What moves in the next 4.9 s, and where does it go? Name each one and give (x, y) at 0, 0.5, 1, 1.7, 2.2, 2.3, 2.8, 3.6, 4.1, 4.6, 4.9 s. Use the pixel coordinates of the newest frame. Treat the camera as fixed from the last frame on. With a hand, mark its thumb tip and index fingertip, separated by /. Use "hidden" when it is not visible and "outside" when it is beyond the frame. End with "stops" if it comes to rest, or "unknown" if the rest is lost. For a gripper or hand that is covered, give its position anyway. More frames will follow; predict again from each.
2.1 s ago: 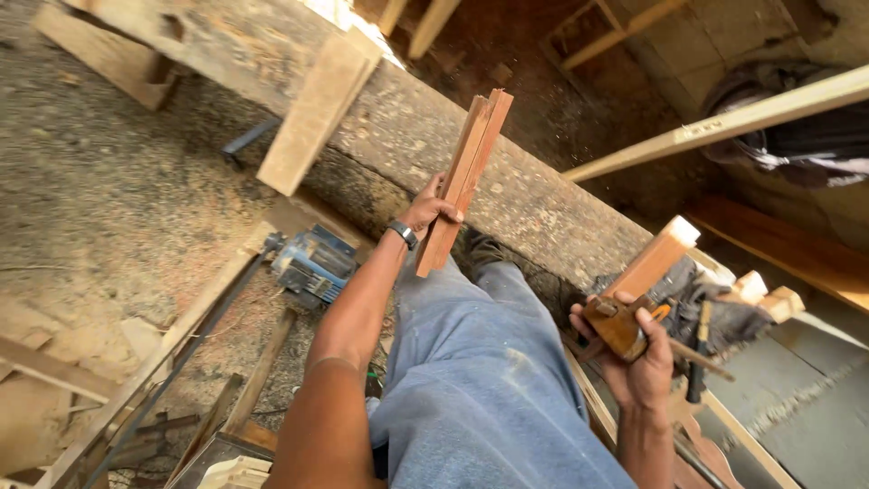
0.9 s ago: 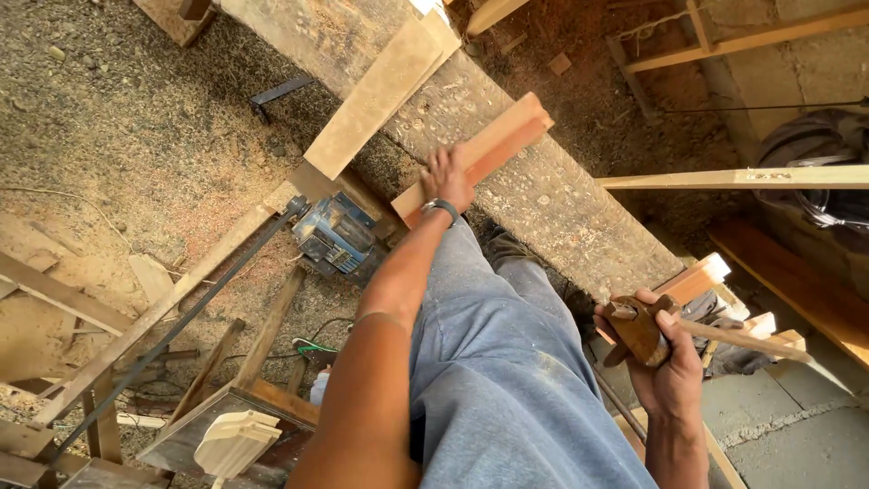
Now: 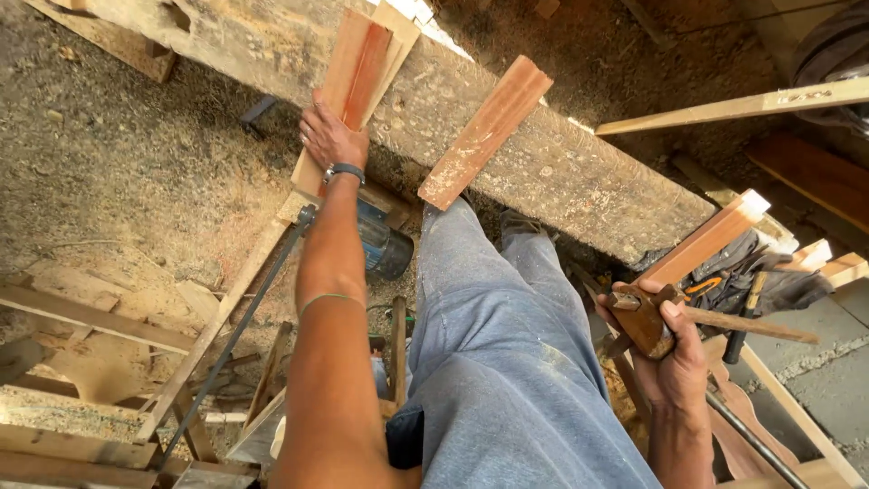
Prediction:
reddish-orange wooden board: (485, 133) (485, 133) (485, 133) (499, 191) (561, 380) (627, 399) (729, 454) (702, 477) (600, 351) (608, 342) (626, 356)
two-tone red and tan wooden board: (350, 84) (313, 91) (360, 76) (355, 151) stops
wooden marking gauge with long stem: (642, 321) (620, 321) (610, 310) (675, 331) (781, 399) outside outside outside (676, 454) (700, 464) (720, 462)
left hand: (369, 125)/(308, 87) (334, 119)/(288, 69) (383, 123)/(316, 81) (501, 218)/(472, 151) (515, 380)/(554, 311) (618, 394)/(604, 312) (711, 417)/(739, 407) (725, 485)/(694, 395) (600, 364)/(567, 288) (614, 339)/(573, 292) (635, 369)/(591, 299)
right hand: (666, 310)/(645, 287) (641, 308)/(621, 286) (626, 298)/(607, 275) (693, 335)/(669, 288) (825, 435)/(825, 352) outside outside outside outside/(659, 398) outside/(678, 412) (731, 476)/(716, 432)

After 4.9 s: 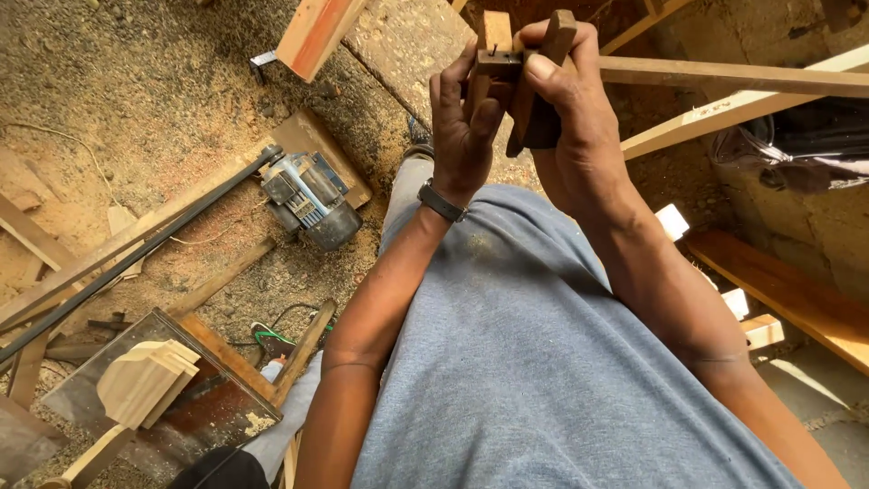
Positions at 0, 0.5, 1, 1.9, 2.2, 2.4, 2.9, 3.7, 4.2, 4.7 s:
reddish-orange wooden board: (486, 90) (494, 97) (517, 108) (476, 139) (480, 149) (481, 150) (482, 154) (488, 148) (516, 117) (566, 147)
wooden marking gauge with long stem: (535, 95) (544, 109) (542, 52) (501, 159) (502, 169) (503, 172) (498, 165) (507, 127) (587, 42) (694, 112)
left hand: (492, 109)/(470, 53) (501, 107)/(476, 56) (509, 153)/(487, 83) (493, 181)/(465, 134) (499, 184)/(463, 141) (500, 188)/(465, 142) (493, 187)/(468, 148) (494, 111)/(472, 74) (528, 147)/(506, 18) (577, 171)/(589, 53)
right hand: (534, 68)/(532, 47) (544, 79)/(541, 59) (525, 17)/(524, 24) (502, 131)/(496, 137) (504, 146)/(499, 149) (502, 151)/(499, 152) (488, 154)/(496, 152) (508, 112)/(508, 103) (556, 111)/(566, 20) (617, 174)/(654, 105)

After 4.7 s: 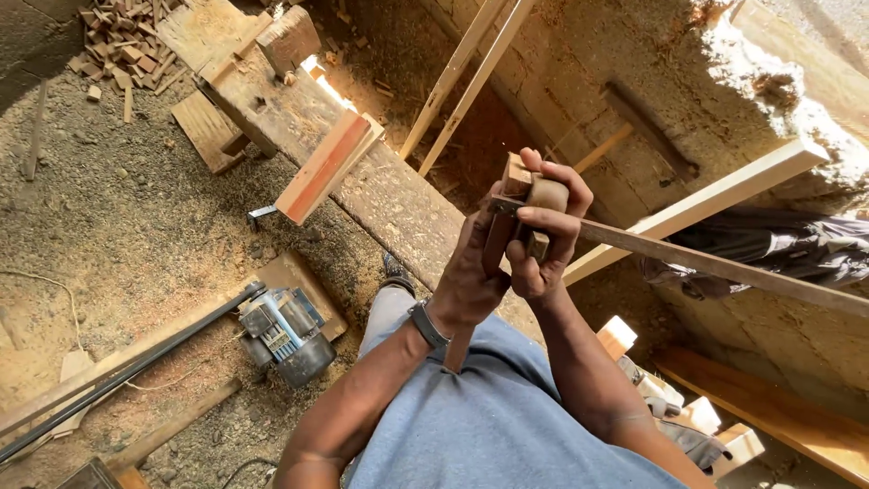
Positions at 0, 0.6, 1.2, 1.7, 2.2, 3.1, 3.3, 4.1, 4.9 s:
reddish-orange wooden board: (492, 251) (469, 224) (432, 232) (444, 238) (440, 258) (434, 286) (439, 292) (433, 296) (389, 256)
wooden marking gauge with long stem: (543, 211) (520, 160) (459, 229) (467, 222) (464, 220) (447, 296) (452, 303) (441, 305) (616, 464)
left hand: (501, 266)/(489, 188) (483, 234)/(461, 173) (425, 241)/(418, 206) (437, 253)/(428, 214) (453, 289)/(419, 234) (447, 319)/(417, 283) (453, 321)/(420, 285) (443, 321)/(415, 282) (418, 242)/(409, 238)
right hand: (508, 251)/(522, 209) (526, 149)/(520, 127) (457, 201)/(447, 197) (460, 203)/(459, 196) (458, 190)/(453, 185) (436, 282)/(443, 288) (443, 288)/(446, 289) (427, 291)/(436, 289) (602, 465)/(610, 461)

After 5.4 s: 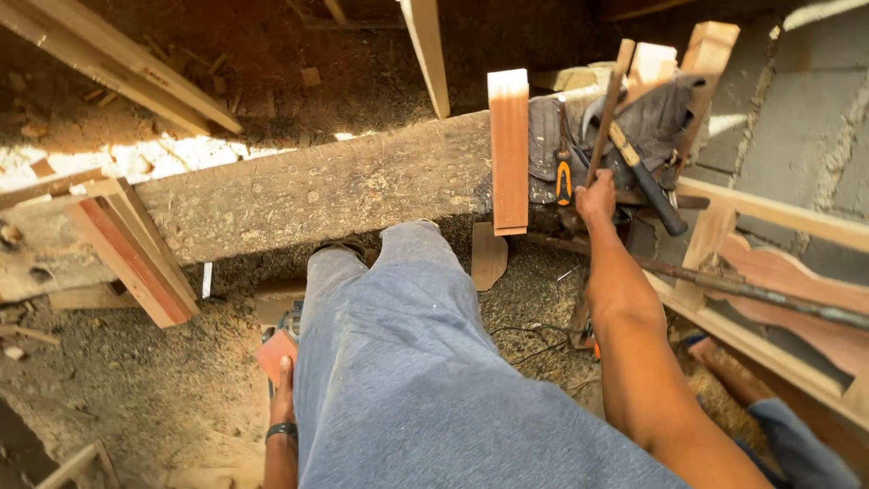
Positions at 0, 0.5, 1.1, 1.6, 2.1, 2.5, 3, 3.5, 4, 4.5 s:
reddish-orange wooden board: (277, 359) (278, 365) (283, 379) (291, 394) (161, 392) (87, 264) (96, 259) (108, 272) stops
wooden marking gauge with long stem: (587, 193) (586, 196) (589, 197) (589, 175) (574, 135) (574, 135) (574, 135) hidden hidden hidden
left hand: (284, 352)/(298, 377) (291, 360)/(299, 392) (293, 359)/(294, 390) (258, 376)/(296, 395) (110, 389)/(136, 389) (62, 253)/(74, 243) (100, 259)/(115, 260) (161, 315)/(194, 300) (219, 282)/(226, 278) (252, 278)/(258, 287)
right hand: (586, 185)/(599, 172) (594, 178)/(604, 168) (594, 170)/(603, 155) (579, 153)/(605, 129) (478, 163)/(489, 141) (314, 214)/(329, 195) (66, 231)/(80, 207) (161, 226)/(190, 208) (184, 213)/(199, 186) (198, 199)/(210, 182)

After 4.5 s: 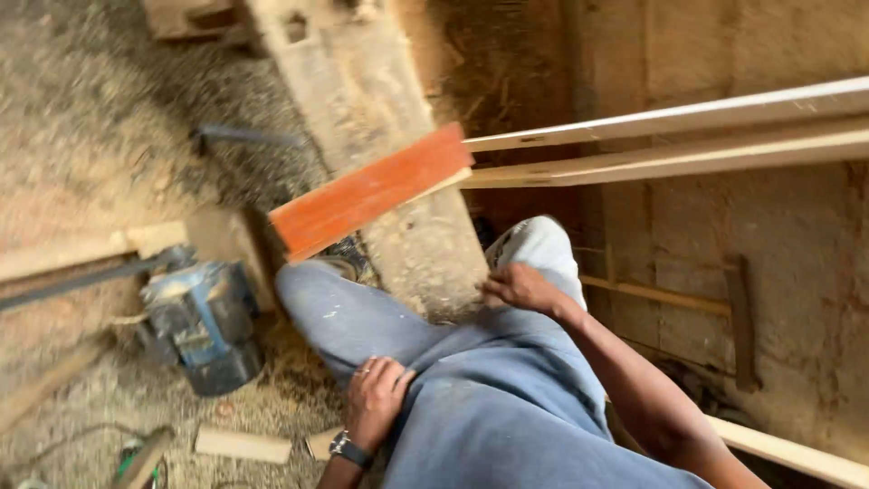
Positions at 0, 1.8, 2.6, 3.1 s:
pair of long pale mortised rails: (665, 143) (665, 143) (687, 346) (697, 439)
left hand: (417, 367)/(402, 372) (384, 341)/(362, 327) (387, 294)/(379, 275) (379, 300)/(374, 281)

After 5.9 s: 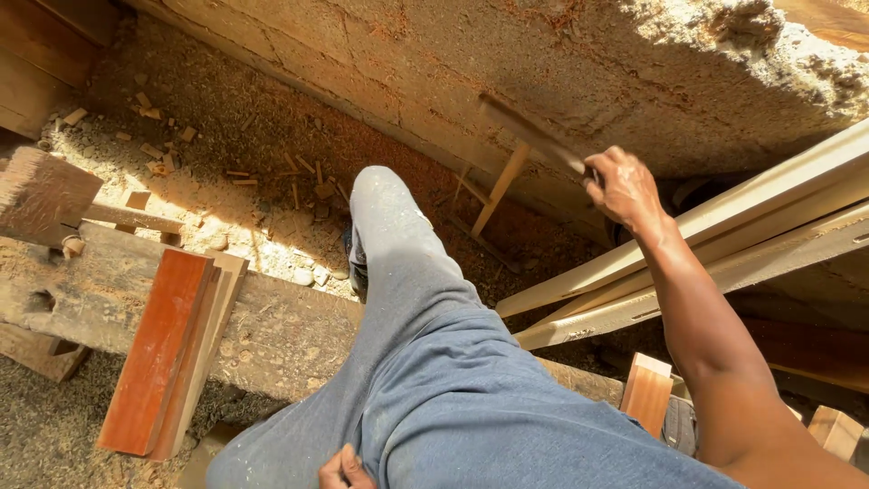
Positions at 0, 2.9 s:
left hand: (357, 441)/(352, 445) (265, 315)/(219, 304)

